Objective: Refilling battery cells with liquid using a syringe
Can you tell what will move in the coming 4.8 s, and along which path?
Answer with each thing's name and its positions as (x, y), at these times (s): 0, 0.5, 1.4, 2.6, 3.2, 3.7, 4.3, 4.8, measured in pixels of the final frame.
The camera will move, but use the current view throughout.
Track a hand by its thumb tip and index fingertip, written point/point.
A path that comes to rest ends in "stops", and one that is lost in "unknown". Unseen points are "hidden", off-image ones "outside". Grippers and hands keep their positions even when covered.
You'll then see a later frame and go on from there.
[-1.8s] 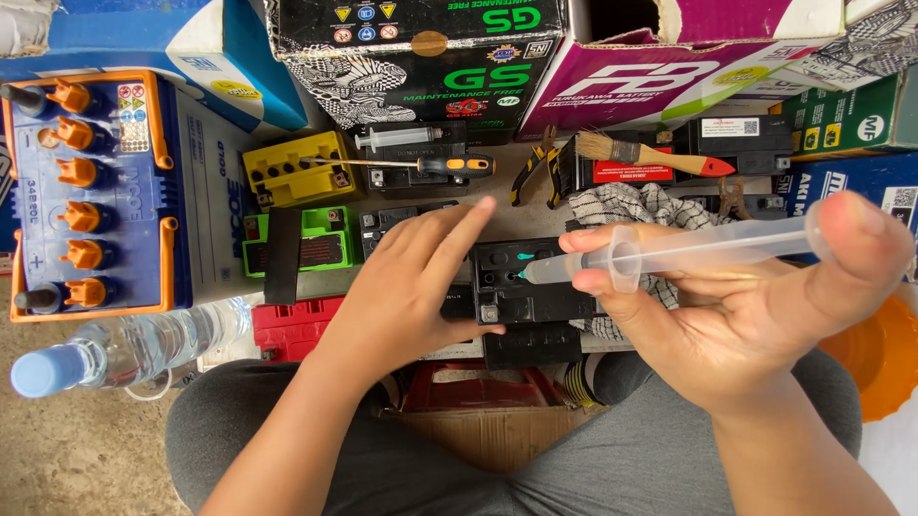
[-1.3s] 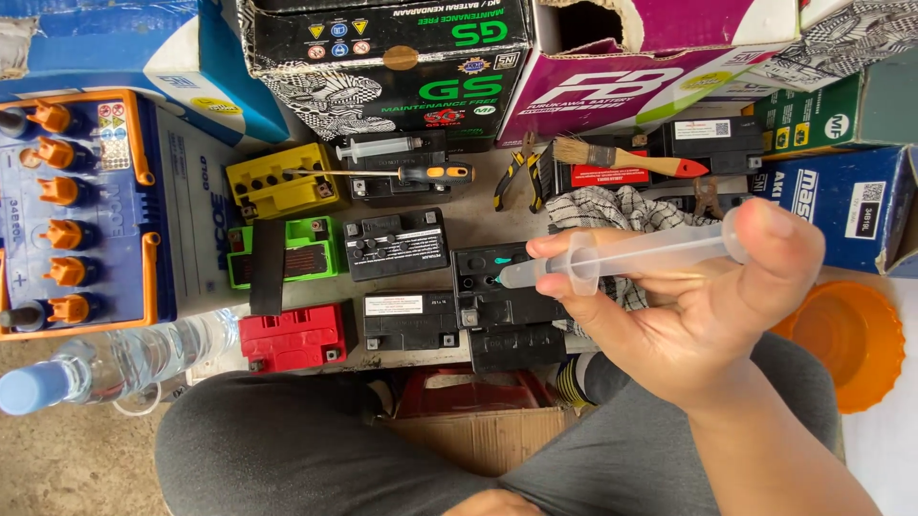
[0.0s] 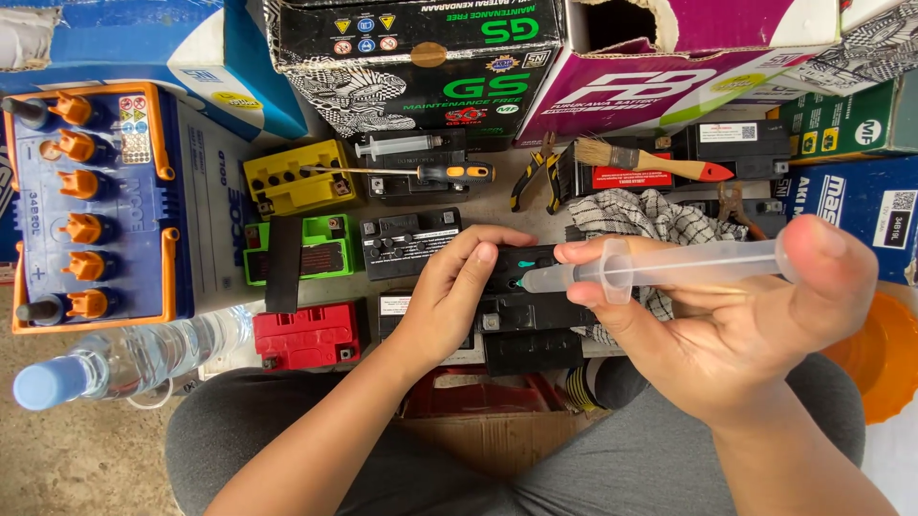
large clear plastic syringe with green needle hub: (643, 268) (640, 270) (636, 271) (679, 285) (682, 270) (659, 258) (681, 222) (618, 218)
left hand: (492, 247)/(527, 243) (492, 247)/(528, 243) (493, 247)/(528, 244) (491, 245)/(528, 245) (491, 245)/(527, 245) (493, 245)/(527, 243) (489, 243)/(526, 243) (485, 232)/(525, 200)
right hand: (599, 279)/(774, 251) (594, 287)/(765, 255) (592, 280)/(753, 277) (633, 288)/(838, 293) (629, 276)/(879, 242) (612, 272)/(841, 213) (636, 243)/(793, 134) (582, 243)/(669, 129)

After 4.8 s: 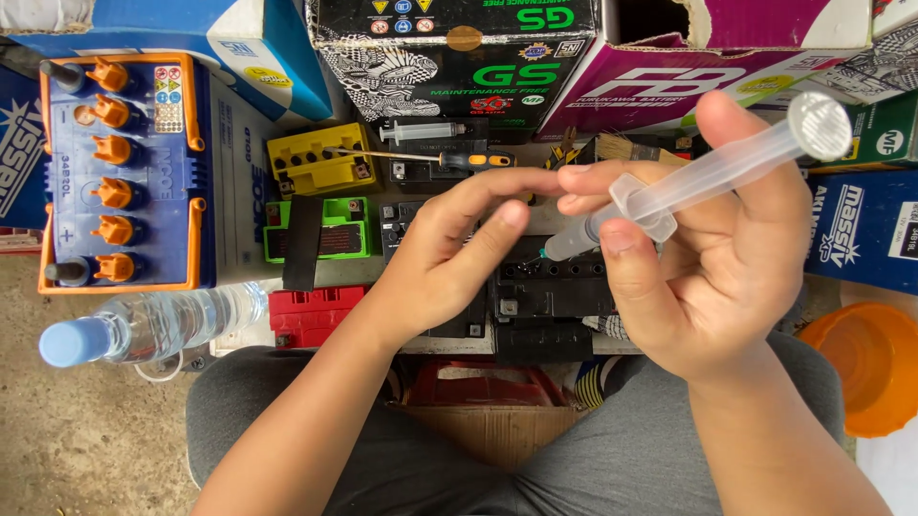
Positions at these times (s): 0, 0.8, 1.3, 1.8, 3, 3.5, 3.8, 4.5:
large clear plastic syringe with green needle hub: (660, 199) (648, 190) (649, 197) (644, 198) (675, 209) (678, 210) (679, 215) (664, 217)
left hand: (521, 211)/(560, 184) (586, 258)/(613, 199) (586, 265)/(612, 217) (585, 266)/(608, 213) (596, 276)/(618, 216) (600, 275)/(621, 215) (599, 276)/(622, 216) (578, 275)/(600, 221)
right hand: (619, 224)/(720, 111) (752, 142)/(693, 79) (753, 144)/(685, 87) (708, 142)/(656, 97) (679, 169)/(668, 98) (664, 185)/(663, 102) (658, 198)/(665, 109) (627, 236)/(650, 136)

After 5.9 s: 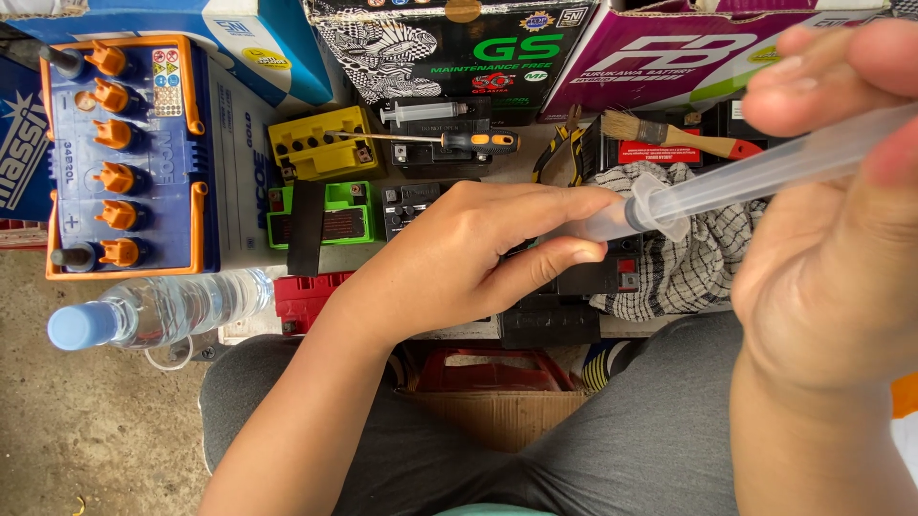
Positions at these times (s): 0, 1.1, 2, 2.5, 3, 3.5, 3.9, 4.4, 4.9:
large clear plastic syringe with green needle hub: (688, 198) (823, 161) (772, 186) (766, 202) (753, 200) (738, 203) (727, 204) stops
left hand: (588, 259)/(619, 205) (520, 331)/(531, 179) (520, 315)/(533, 211) stops
right hand: (613, 231)/(645, 94) (772, 172)/(766, 132) (719, 207)/(724, 174) (702, 232)/(860, 145) (690, 221)/(908, 170) (681, 223)/outside (662, 224)/outside (662, 233)/outside (658, 227)/(906, 144)

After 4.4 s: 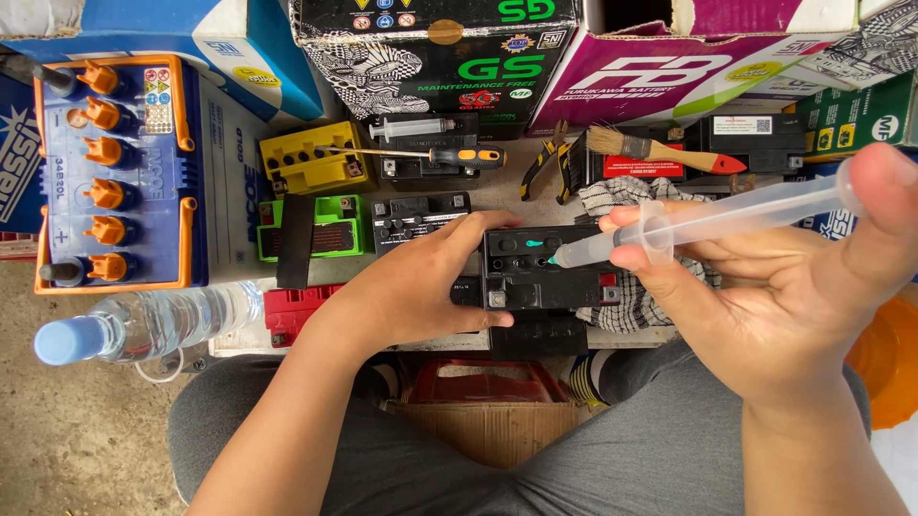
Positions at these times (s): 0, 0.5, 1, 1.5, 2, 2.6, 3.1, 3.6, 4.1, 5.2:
large clear plastic syringe with green needle hub: (686, 226) (682, 228) (676, 228) (671, 229) (662, 232) stops
right hand: (634, 251)/(859, 158) (629, 246)/(838, 177) (629, 246)/(807, 169) (626, 245)/(778, 174) (618, 243)/(789, 207) (624, 246)/(769, 176) (615, 255)/(818, 156) (618, 259)/(729, 174) (620, 255)/(730, 183) (626, 252)/(746, 180)

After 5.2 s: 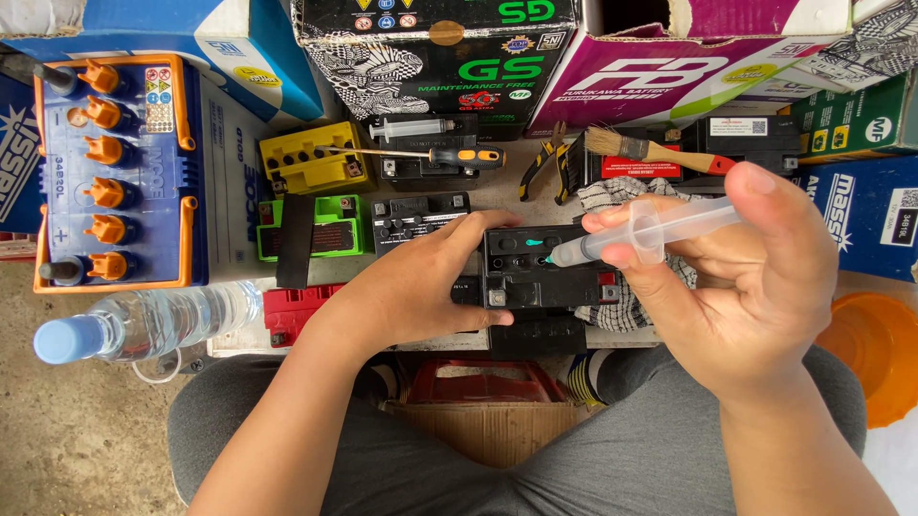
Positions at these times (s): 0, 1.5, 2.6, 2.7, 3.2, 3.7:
large clear plastic syringe with green needle hub: (654, 231) (701, 231) (736, 232) (736, 232) stops
right hand: (625, 250)/(744, 177) (661, 244)/(843, 184) (695, 241)/(914, 174) (695, 240)/(911, 172) (692, 243)/(912, 177) (684, 244)/(889, 185)

